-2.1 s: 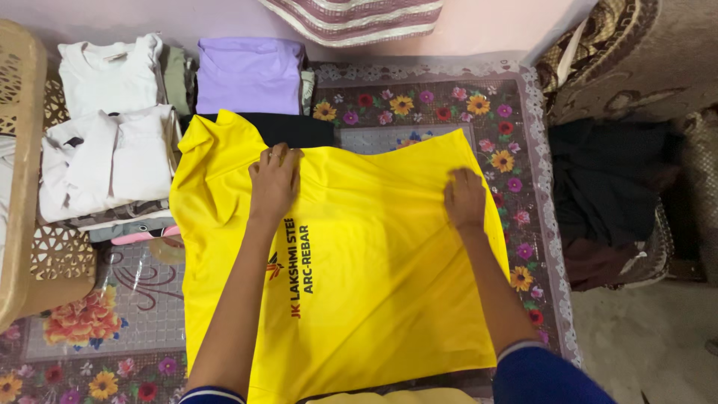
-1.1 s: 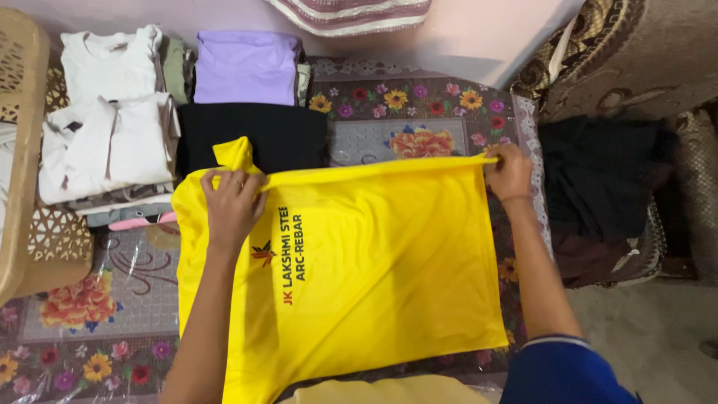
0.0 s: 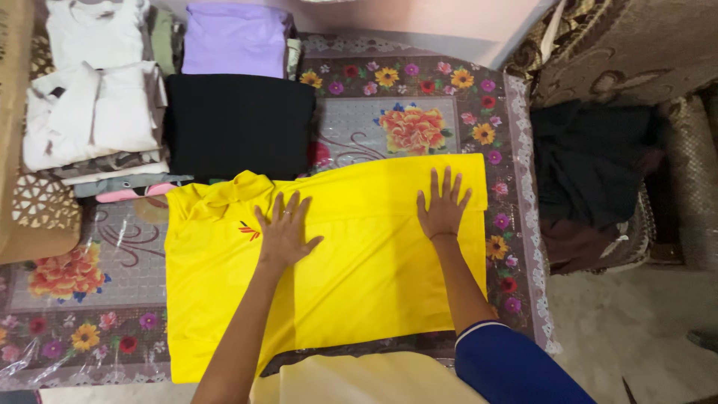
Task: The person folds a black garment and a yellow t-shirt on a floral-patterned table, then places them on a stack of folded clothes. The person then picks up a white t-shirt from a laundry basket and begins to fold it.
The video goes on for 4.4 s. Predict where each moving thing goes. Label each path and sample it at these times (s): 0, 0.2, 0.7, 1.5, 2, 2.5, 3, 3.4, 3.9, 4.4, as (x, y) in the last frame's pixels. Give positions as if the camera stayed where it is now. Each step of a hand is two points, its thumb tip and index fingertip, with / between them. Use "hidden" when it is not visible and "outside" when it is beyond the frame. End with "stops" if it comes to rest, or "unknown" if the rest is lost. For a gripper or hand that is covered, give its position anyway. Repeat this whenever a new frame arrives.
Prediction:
yellow t-shirt: (328, 258) (336, 258) (357, 262) (344, 270) (344, 266) (340, 256) (350, 264) (366, 277) (373, 295) (377, 287)
left hand: (320, 239)/(308, 200) (327, 243)/(308, 204) (302, 203)/(271, 188) (215, 230)/(206, 223) (245, 235)/(229, 193) (284, 266)/(261, 223) (294, 304)/(280, 237) (308, 328)/(286, 261) (321, 282)/(299, 261) (229, 241)/(207, 244)
right hand: (421, 195)/(436, 171) (440, 200)/(457, 176) (396, 207)/(407, 191) (297, 233)/(294, 225) (310, 241)/(316, 233) (387, 241)/(400, 227) (475, 295)/(474, 230) (509, 320)/(492, 246) (492, 259)/(500, 245) (417, 246)/(414, 233)

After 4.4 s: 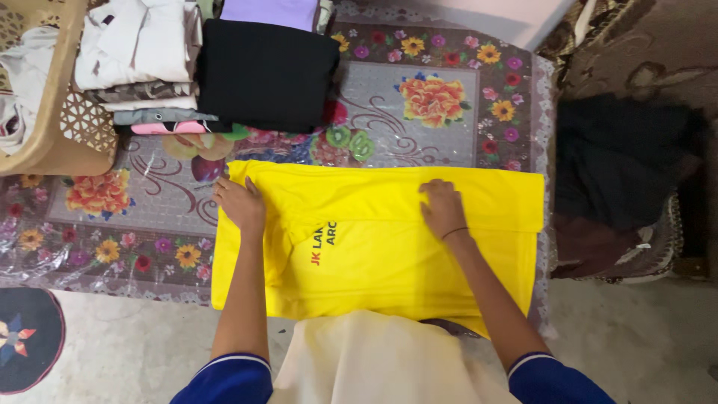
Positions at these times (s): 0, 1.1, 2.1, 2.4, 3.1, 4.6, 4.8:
yellow t-shirt: (379, 241) (380, 240) (372, 237) (376, 241) (375, 241) (358, 246) (357, 248)
left hand: (248, 179)/(228, 179) (253, 176)/(253, 164) (324, 221)/(323, 198) (321, 221)/(328, 203) (281, 225)/(258, 212) (209, 237)/(227, 220) (210, 233)/(219, 220)
right hand: (423, 206)/(422, 193) (340, 166)/(349, 151) (467, 212)/(490, 210) (514, 200)/(526, 203) (421, 192)/(431, 179) (289, 243)/(278, 232) (279, 245)/(275, 233)

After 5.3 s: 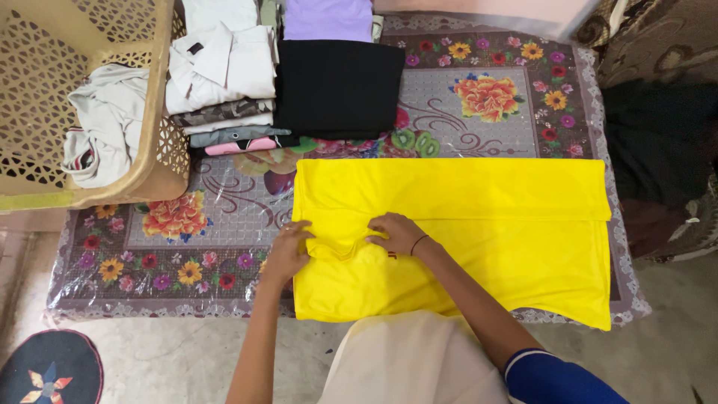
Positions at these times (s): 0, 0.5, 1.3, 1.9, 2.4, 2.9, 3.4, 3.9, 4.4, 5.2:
yellow t-shirt: (452, 236) (450, 234) (451, 232) (452, 228) (454, 230) (455, 228) (448, 204) (449, 208) (456, 206) (450, 198)
left hand: (304, 253)/(313, 238) (309, 246)/(324, 234) (311, 187)/(306, 183) (336, 187)/(323, 178) (348, 171)/(351, 151) (352, 164)/(349, 154) (376, 154)/(363, 139) (428, 228)/(420, 211) (447, 278)/(431, 257) (398, 277)/(403, 254)
right hand: (369, 241)/(372, 231) (370, 243)/(370, 235) (378, 183)/(385, 178) (409, 183)/(421, 172) (540, 167)/(531, 146) (539, 156)/(546, 150) (531, 139)/(536, 121) (542, 217)/(545, 208) (570, 286)/(573, 257) (568, 248)/(560, 240)

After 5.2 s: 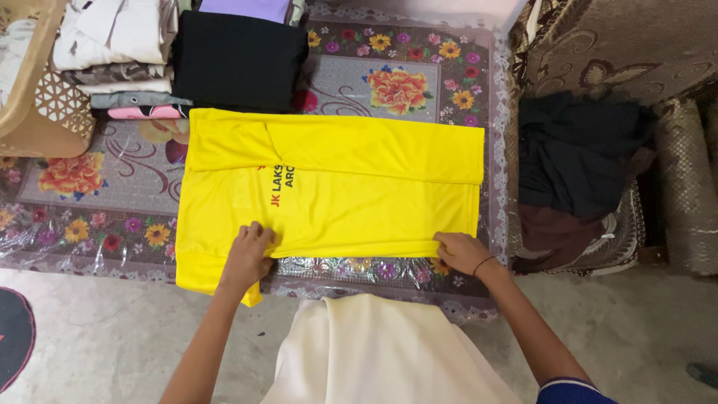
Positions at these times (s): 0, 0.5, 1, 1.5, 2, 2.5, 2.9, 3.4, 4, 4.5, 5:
yellow t-shirt: (331, 189) (329, 176) (337, 164) (335, 164) (338, 161) (334, 169) (320, 169) (313, 173) (312, 169) (299, 165) (307, 167)
left hand: (267, 260)/(273, 238) (264, 196)/(261, 191) (285, 155)/(281, 151) (289, 155)/(287, 149) (347, 185)/(345, 164) (329, 190)/(327, 171) (235, 202)/(237, 192) (186, 228)/(190, 205) (177, 177)/(180, 174) (173, 189)/(167, 186) (174, 186)/(167, 176)
right hand: (440, 250)/(437, 242) (444, 211)/(450, 201) (476, 173)/(480, 171) (471, 172)/(485, 175) (392, 193)/(399, 170) (443, 191)/(455, 177) (345, 187)/(346, 181) (260, 205)/(292, 195) (265, 151)/(270, 152) (275, 180)/(280, 172) (283, 201)/(298, 178)

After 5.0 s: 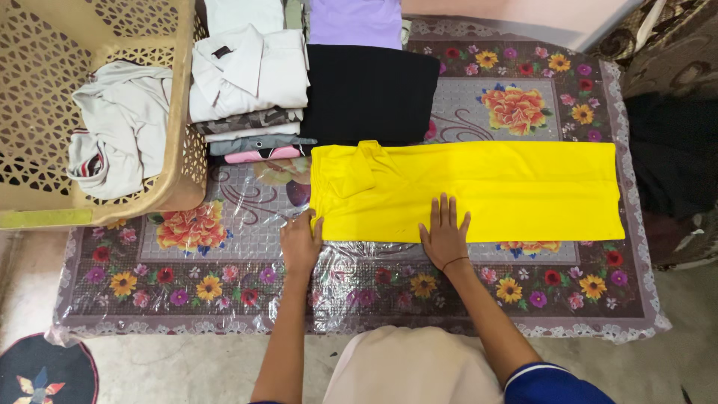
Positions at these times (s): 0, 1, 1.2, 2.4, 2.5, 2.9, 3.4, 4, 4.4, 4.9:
yellow t-shirt: (466, 192) (466, 185) (463, 181) (469, 182) (469, 181) (467, 208) (467, 208) (467, 208) (467, 208) (463, 226)
left hand: (321, 221)/(310, 211) (333, 179)/(328, 186) (320, 165)/(322, 167) (337, 222)/(326, 181) (338, 220)/(327, 182) (402, 212)/(384, 178) (395, 226)/(377, 188) (428, 236)/(415, 204) (449, 244)/(435, 210) (454, 237)/(436, 210)
right hand: (422, 226)/(437, 200) (391, 138)/(387, 147) (394, 137)/(395, 143) (407, 205)/(406, 178) (413, 199)/(413, 178) (483, 202)/(509, 185) (505, 207)/(539, 189) (513, 229)/(534, 207) (581, 226)/(605, 209) (593, 209)/(599, 213)

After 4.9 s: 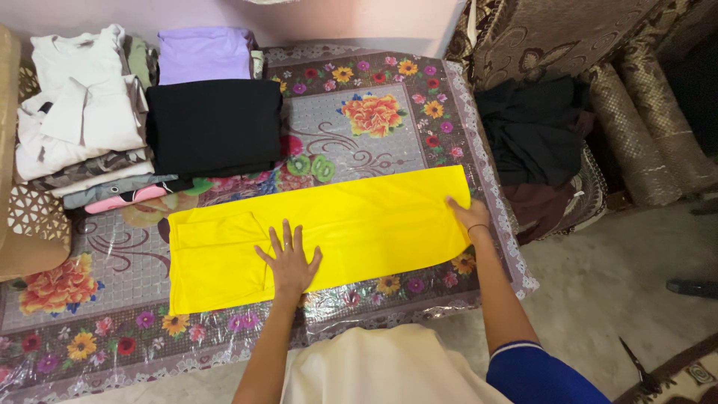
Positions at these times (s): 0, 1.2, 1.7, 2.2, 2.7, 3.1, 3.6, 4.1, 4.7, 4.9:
yellow t-shirt: (322, 238) (275, 248) (269, 247) (292, 244) (279, 248) (278, 248) (271, 250) (276, 249) stops
left hand: (317, 251)/(297, 228) (316, 247)/(302, 234) (314, 255)/(304, 231) (348, 256)/(341, 223) (315, 240)/(313, 224) (302, 236)/(302, 237) (316, 260)/(286, 216) (299, 277)/(296, 223) (299, 271)/(290, 230) (302, 275)/(292, 230)
right hand: (447, 202)/(458, 204) (345, 237)/(346, 228) (375, 233)/(394, 226) (393, 216)/(390, 207) (333, 232)/(340, 208) (304, 259)/(309, 237) (344, 237)/(347, 222) (319, 235)/(323, 206) (344, 232)/(371, 210) (343, 247)/(358, 238)

